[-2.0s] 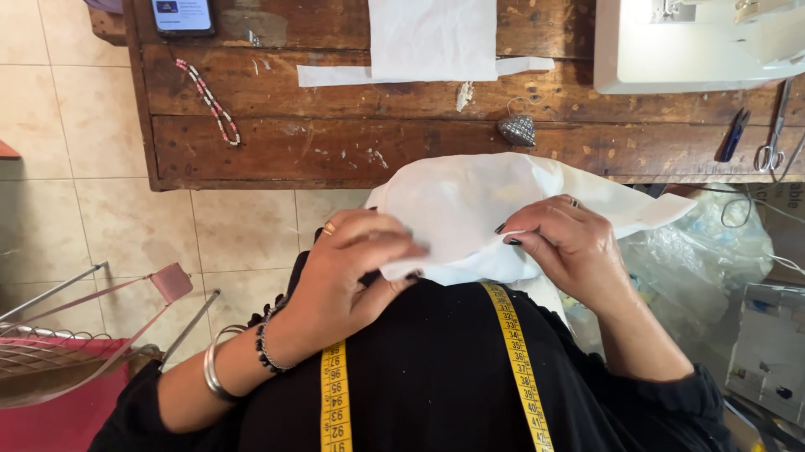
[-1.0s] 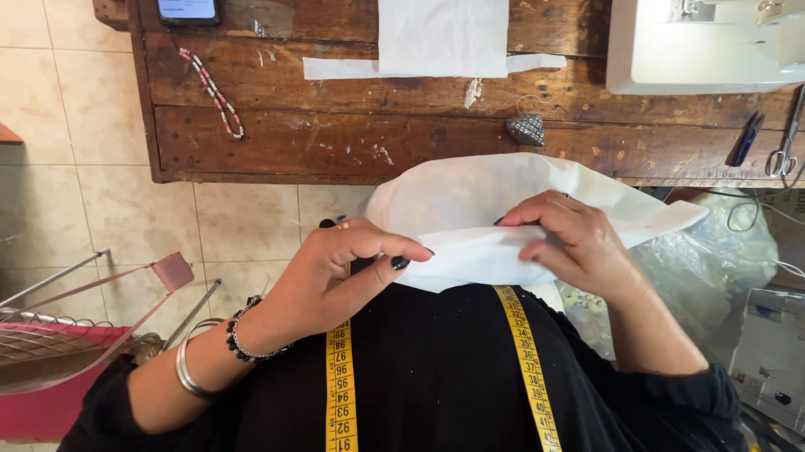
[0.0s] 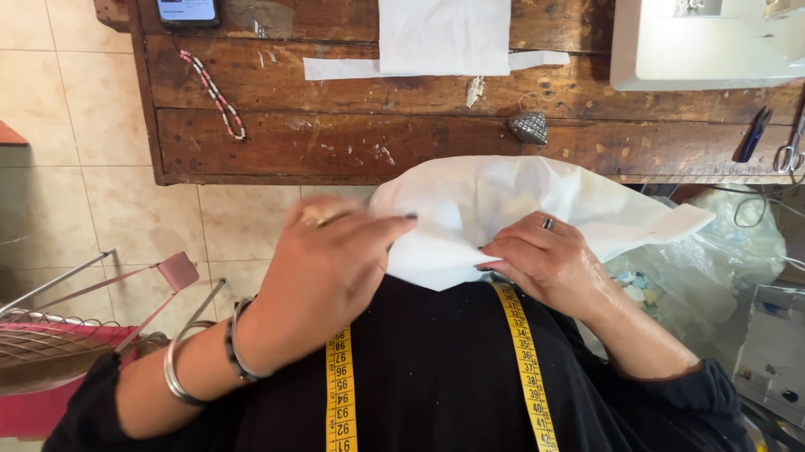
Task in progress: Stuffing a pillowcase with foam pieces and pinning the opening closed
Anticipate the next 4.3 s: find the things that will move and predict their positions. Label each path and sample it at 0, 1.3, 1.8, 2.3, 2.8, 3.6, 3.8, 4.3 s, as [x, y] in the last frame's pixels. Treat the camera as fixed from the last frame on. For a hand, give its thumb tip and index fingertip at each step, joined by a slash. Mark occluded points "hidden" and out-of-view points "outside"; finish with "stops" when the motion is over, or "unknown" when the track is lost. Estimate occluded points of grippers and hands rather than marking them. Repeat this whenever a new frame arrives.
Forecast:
white pillowcase stuffed with foam: [491, 216] [538, 233] [532, 230] [526, 230] [526, 224] [533, 227] [522, 220] [511, 198]
left hand: [376, 249]/[410, 223] [455, 242]/[435, 244] [442, 248]/[433, 246] [441, 253]/[423, 257] [474, 256]/[468, 252] [453, 261]/[446, 266] [437, 263]/[432, 266] [439, 293]/[443, 283]
right hand: [487, 264]/[489, 250] [623, 227]/[614, 202] [537, 223]/[539, 219] [533, 242]/[545, 234] [539, 249]/[547, 238] [515, 260]/[519, 256] [517, 264]/[518, 259] [501, 278]/[501, 241]

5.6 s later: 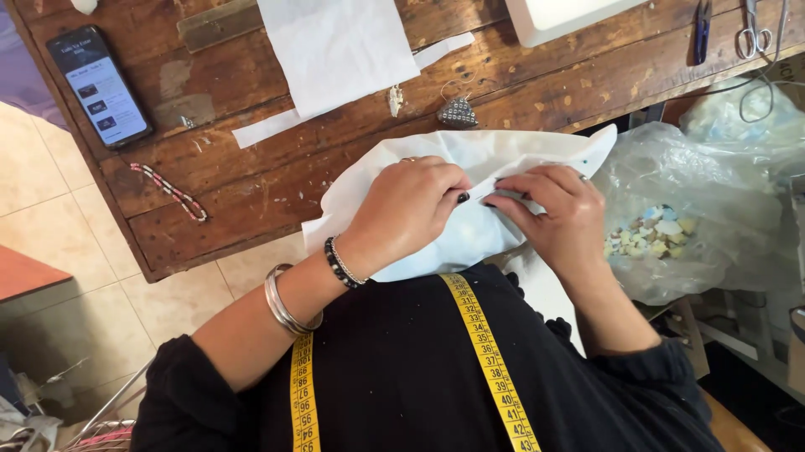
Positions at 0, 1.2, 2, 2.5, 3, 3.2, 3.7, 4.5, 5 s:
white pillowcase stuffed with foam: [465, 205] [438, 201] [444, 183] [461, 201] [471, 211] [447, 229] [407, 240] [367, 392] [349, 395]
teal-headed pin: [584, 161] [559, 181] [488, 73] hidden hidden hidden hidden hidden hidden
left hand: [457, 194]/[457, 196] [538, 184]/[540, 179] [502, 228]/[511, 232] [454, 245]/[375, 198] [408, 267]/[395, 273] [370, 291]/[363, 317] [380, 296]/[383, 288] outside [236, 431]/[236, 435]
right hand: [491, 193]/[500, 184] [556, 176]/[567, 173] [495, 73]/[489, 59] [533, 69]/[516, 63] outside outside [403, 239]/[393, 105] [414, 404]/[417, 403] [387, 387]/[364, 385]

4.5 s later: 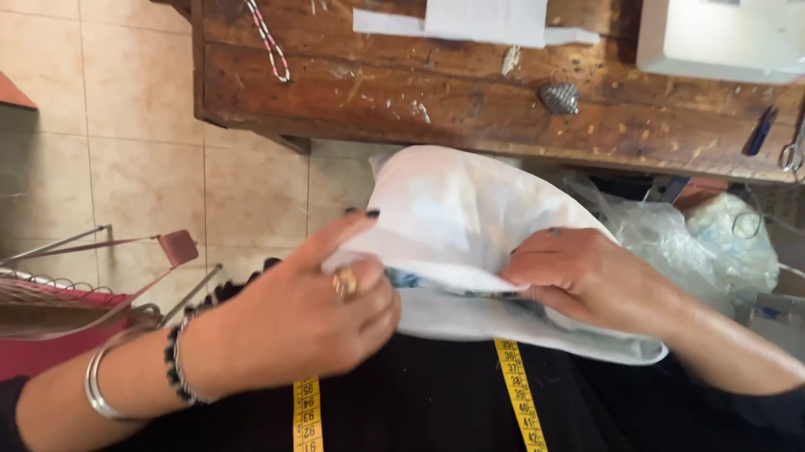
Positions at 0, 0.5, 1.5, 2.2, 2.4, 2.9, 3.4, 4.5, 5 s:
white pillowcase stuffed with foam: [484, 251] [494, 233] [502, 184] [518, 171] [509, 157] [510, 168] [518, 158] [505, 152] [483, 154]
left hand: [383, 289]/[387, 293] [377, 216]/[366, 225] [425, 215]/[439, 189] [469, 200]/[490, 169] [491, 197]/[485, 194] [461, 192]/[481, 186] [429, 175]/[457, 128] [420, 199]/[351, 43] [367, 210]/[358, 223]
right hand: [513, 287]/[508, 291] [502, 256]/[484, 244] [553, 133]/[541, 130] [523, 95]/[513, 94] [507, 91]/[508, 70] [511, 153]/[490, 144] [500, 196]/[471, 197] [494, 187]/[525, 176] [534, 192]/[566, 182]

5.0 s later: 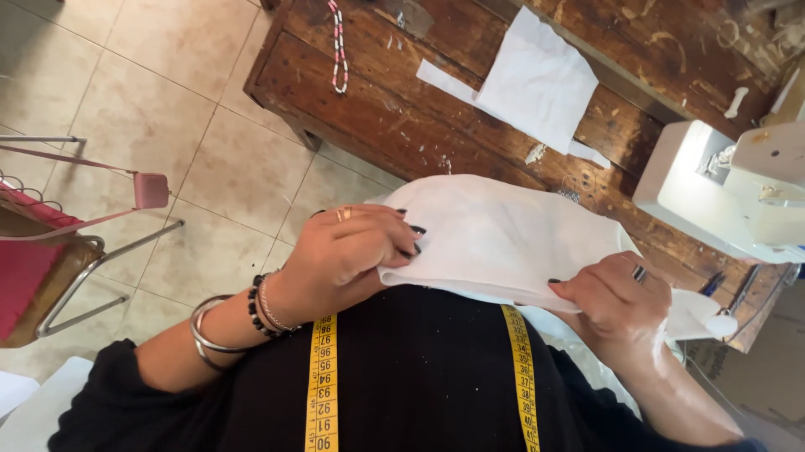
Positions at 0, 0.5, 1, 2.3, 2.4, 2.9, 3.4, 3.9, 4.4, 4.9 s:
white pillowcase stuffed with foam: [516, 245] [556, 255] [569, 245] [584, 261] [578, 256] [549, 260] [516, 240] [526, 237] [541, 235] [543, 238]
left hand: [407, 258]/[392, 265] [522, 280]/[551, 234] [461, 215]/[474, 253] [534, 252]/[499, 239] [527, 234]/[494, 242] [470, 216]/[444, 242] [565, 281]/[551, 302] [570, 251]/[572, 260] [594, 256]/[609, 259] [616, 271]/[659, 276]
right hand: [541, 289]/[568, 290] [553, 279]/[569, 298] [659, 329]/[698, 242] [612, 324]/[724, 186] [619, 284]/[695, 141] [638, 336]/[614, 320] [709, 332]/[652, 316] [605, 303]/[653, 268] [657, 291]/[669, 284] [670, 305]/[680, 303]

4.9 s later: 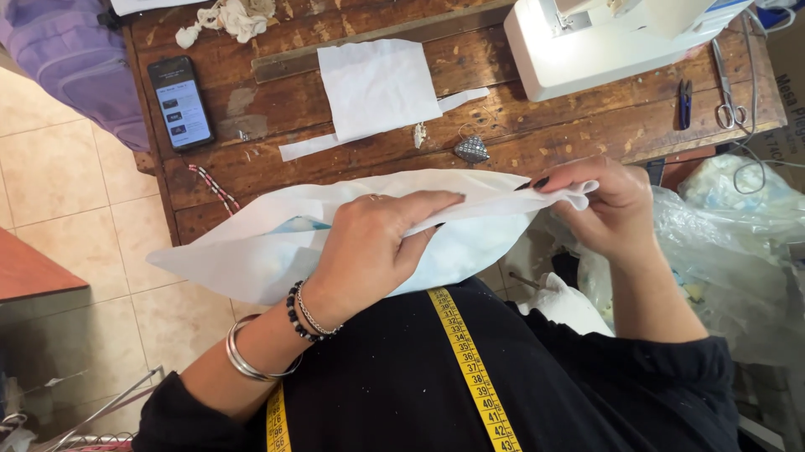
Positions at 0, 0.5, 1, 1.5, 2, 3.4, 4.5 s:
white pillowcase stuffed with foam: [377, 235] [376, 228] [357, 225] [354, 229] [355, 228] [332, 218] [337, 218]
left hand: [432, 221]/[462, 200] [445, 216]/[461, 216] [426, 210]/[460, 201] [311, 216]/[320, 248] [322, 235]/[341, 228] [388, 200]/[401, 222] [413, 192]/[417, 202]
right hand: [544, 193]/[545, 187] [567, 184]/[551, 195] [502, 189]/[495, 179] [511, 191]/[505, 179] [507, 188]/[487, 183] [445, 224]/[450, 169] [464, 186]/[461, 182]

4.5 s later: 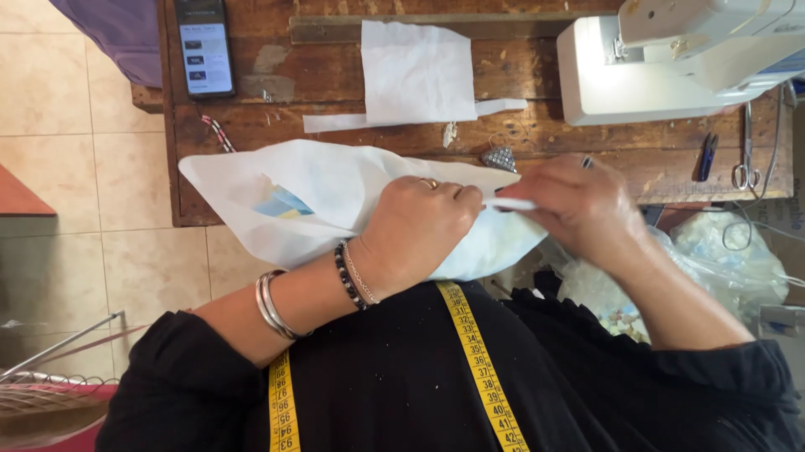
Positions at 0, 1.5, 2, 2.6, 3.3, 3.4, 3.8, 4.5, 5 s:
white pillowcase stuffed with foam: [371, 210] [382, 199] [380, 202] [380, 201] [376, 203] [375, 204] [376, 205] [378, 200] [409, 200]
pink-headed pin: hidden hidden hidden [535, 209] [530, 204] [528, 205] [508, 209] [534, 188] [556, 170]
left hand: [456, 200]/[458, 211] [479, 185]/[482, 201] [477, 181]/[479, 199] [493, 190]/[499, 178] [489, 200]/[500, 186] [490, 199]/[498, 188] [483, 199]/[493, 199] [488, 183]/[501, 173] [374, 204]/[366, 162]
right hand: [508, 204]/[506, 199] [675, 425]/[652, 425] [606, 308]/[609, 321] [532, 217]/[545, 215] [540, 200]/[535, 200] [537, 201]/[533, 201] [511, 204]/[512, 204] [534, 181]/[545, 176] [576, 168]/[587, 154]

